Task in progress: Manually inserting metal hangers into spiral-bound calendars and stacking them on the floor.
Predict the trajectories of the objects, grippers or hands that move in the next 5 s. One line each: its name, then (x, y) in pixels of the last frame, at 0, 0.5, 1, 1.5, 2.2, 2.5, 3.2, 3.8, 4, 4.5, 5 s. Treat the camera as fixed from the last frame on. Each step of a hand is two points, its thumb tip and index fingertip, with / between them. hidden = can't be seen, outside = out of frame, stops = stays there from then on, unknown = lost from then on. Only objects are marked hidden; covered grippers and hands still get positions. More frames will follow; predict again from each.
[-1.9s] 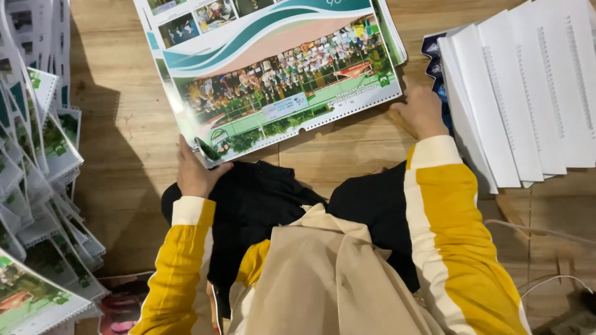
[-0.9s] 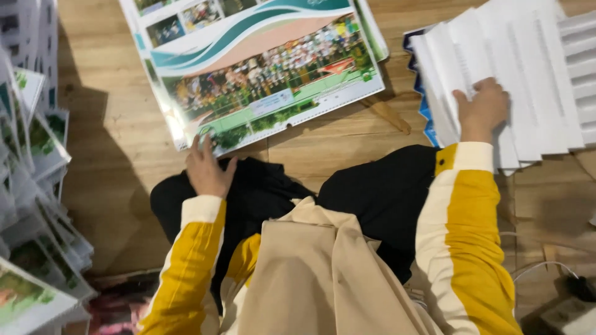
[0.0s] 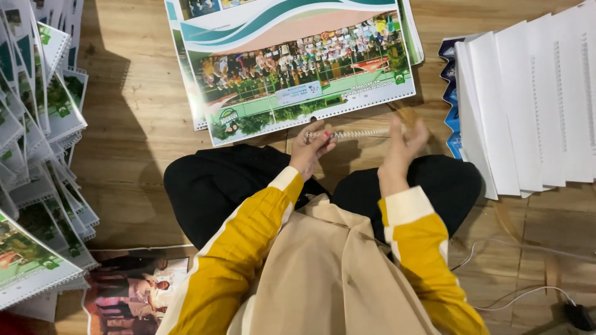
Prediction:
white spiral binding wire: (354, 134) (363, 119) (363, 112) (362, 113) (360, 112) (362, 112) (362, 111) (357, 115) stops
left hand: (326, 134)/(322, 123) (332, 125)/(319, 126) (329, 117)/(314, 124) (329, 118)/(321, 123) (331, 120)/(322, 121) (328, 114)/(318, 120) (329, 113)/(314, 125) (326, 120)/(307, 127) (327, 119)/(311, 126) (327, 117)/(312, 126) (324, 123)/(311, 127)
right hand: (394, 118)/(421, 121) (385, 108)/(377, 112) (385, 102)/(379, 109) (385, 101)/(383, 107) (386, 100)/(383, 106) (384, 100)/(381, 105) (384, 99)/(380, 105) (382, 102)/(378, 110) (386, 101)/(389, 107) (400, 101)/(392, 103) (399, 102)/(395, 102)

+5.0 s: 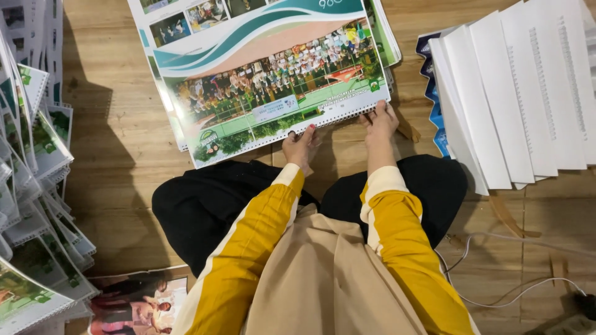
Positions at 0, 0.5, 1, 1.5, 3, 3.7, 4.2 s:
green 2026 photo wall calendar: (269, 65) (270, 66) (268, 65) (265, 51) (292, 58) stops
white spiral binding wire: (343, 118) (343, 115) (344, 119) (358, 98) (369, 95) stops
white spiral binding wire: (520, 100) (520, 100) (520, 100) (515, 100) (281, 145) (275, 138) (277, 139)
left hand: (310, 129)/(299, 134) (313, 124)/(293, 135) (308, 127)/(299, 133) (325, 109)/(326, 115) (260, 154)/(259, 150) (247, 145)/(250, 151) (247, 144)/(248, 153)
right hand: (383, 101)/(379, 102) (389, 96)/(385, 100) (370, 102)/(372, 109) (504, 110)/(523, 107) (304, 139)/(308, 146) (295, 124)/(297, 130) (294, 123)/(296, 131)

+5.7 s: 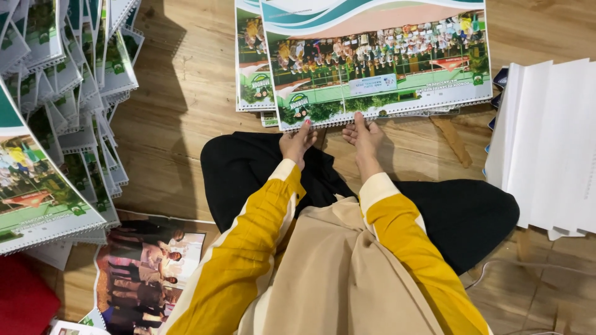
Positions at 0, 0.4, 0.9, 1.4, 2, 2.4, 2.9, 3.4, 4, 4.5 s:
left hand: (308, 122)/(303, 130) (307, 124)/(303, 130) (304, 123)/(298, 126) (304, 126)/(302, 128) (306, 124)/(304, 128) (306, 124)/(299, 128) (297, 126)/(295, 126) (304, 125)/(299, 126) (291, 128)/(290, 127) (301, 122)/(295, 130)

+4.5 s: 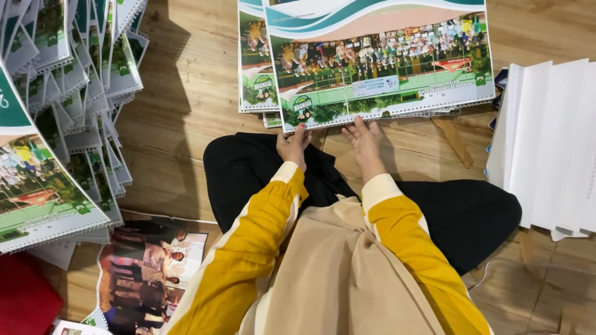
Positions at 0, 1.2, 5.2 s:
green 2026 photo wall calendar: (379, 51) (353, 44) hidden
white spiral binding wire: (442, 107) (413, 122) hidden
white spiral binding wire: (332, 125) (294, 121) hidden
left hand: (302, 123)/(296, 131) (317, 115)/(310, 116) unknown
right hand: (358, 116)/(362, 119) (434, 121)/(422, 126) (438, 150)/(398, 154)

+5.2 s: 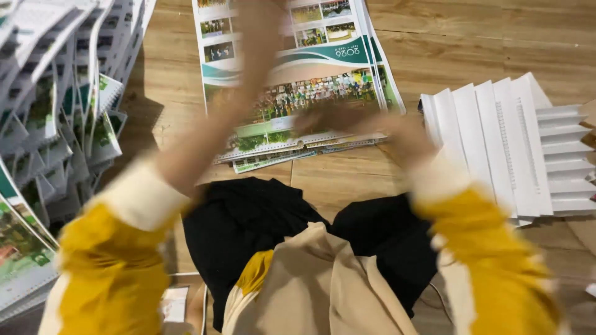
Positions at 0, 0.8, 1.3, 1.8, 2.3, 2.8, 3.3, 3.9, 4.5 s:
green 2026 photo wall calendar: (289, 74) (289, 74) (292, 92) (294, 95) (294, 95) (296, 90) (287, 94) stops

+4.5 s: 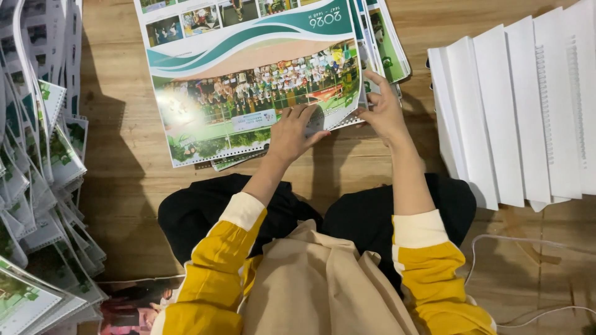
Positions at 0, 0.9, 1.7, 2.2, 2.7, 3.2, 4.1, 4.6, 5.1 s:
left hand: (328, 133)/(314, 106) (254, 60)/(238, 42) (317, 92)/(328, 82) (323, 95)/(324, 92) (325, 99)/(329, 93) (329, 97)/(335, 82) (329, 99)/(335, 86) (338, 104)/(338, 85) (238, 24)/(242, 19)
right hand: (350, 107)/(366, 69) (363, 105)/(366, 101) (380, 101)/(379, 100) (387, 78)/(382, 77) (345, 90)/(360, 70) (351, 86)/(358, 71) (382, 69)/(369, 80) (364, 90)/(374, 71) (363, 92)/(362, 98)

